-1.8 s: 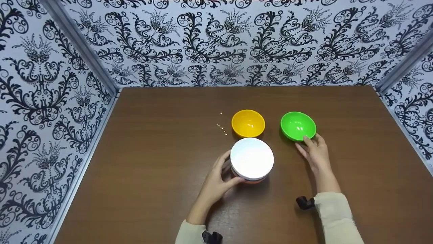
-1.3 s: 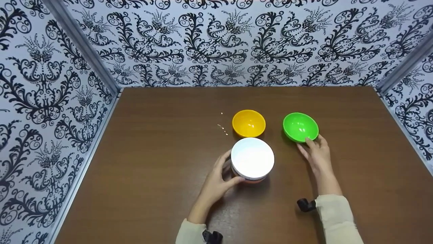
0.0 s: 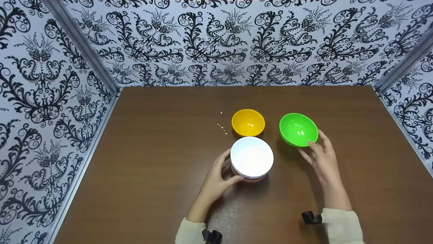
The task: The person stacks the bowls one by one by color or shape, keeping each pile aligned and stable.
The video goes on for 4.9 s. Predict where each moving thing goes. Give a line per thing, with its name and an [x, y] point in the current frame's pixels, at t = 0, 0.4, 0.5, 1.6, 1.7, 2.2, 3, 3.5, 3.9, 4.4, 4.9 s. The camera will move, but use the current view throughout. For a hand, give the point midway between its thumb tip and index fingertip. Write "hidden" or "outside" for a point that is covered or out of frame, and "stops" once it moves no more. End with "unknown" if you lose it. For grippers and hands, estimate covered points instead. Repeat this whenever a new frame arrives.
green plastic bowl: [298, 130] [292, 129] [291, 129] [265, 144] [263, 145] [254, 152] [253, 155] stops
right hand: [314, 137] [309, 133] [308, 133] [282, 137] [280, 138] [272, 143] [271, 145] stops

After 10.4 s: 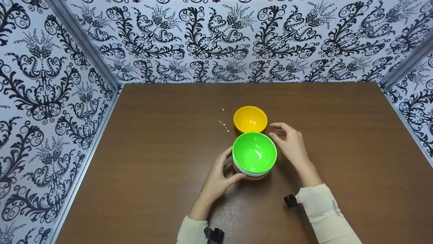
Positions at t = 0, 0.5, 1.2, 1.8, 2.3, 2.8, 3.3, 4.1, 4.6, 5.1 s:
yellow plastic bowl: [250, 120] [250, 120] [250, 120] [251, 120] [251, 120] [250, 120] [252, 120] [258, 116] stops
right hand: [271, 132] [271, 129] [265, 127] [263, 130] [262, 131] [261, 132] [264, 133] [269, 128] [272, 126] [273, 128]

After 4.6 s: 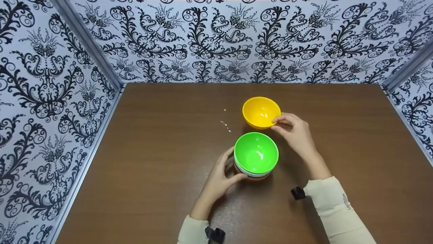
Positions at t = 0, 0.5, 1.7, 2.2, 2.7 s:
yellow plastic bowl: [262, 113] [260, 114] [257, 141] [257, 148] [257, 150]
right hand: [274, 127] [275, 128] [276, 156] [275, 163] [275, 165]

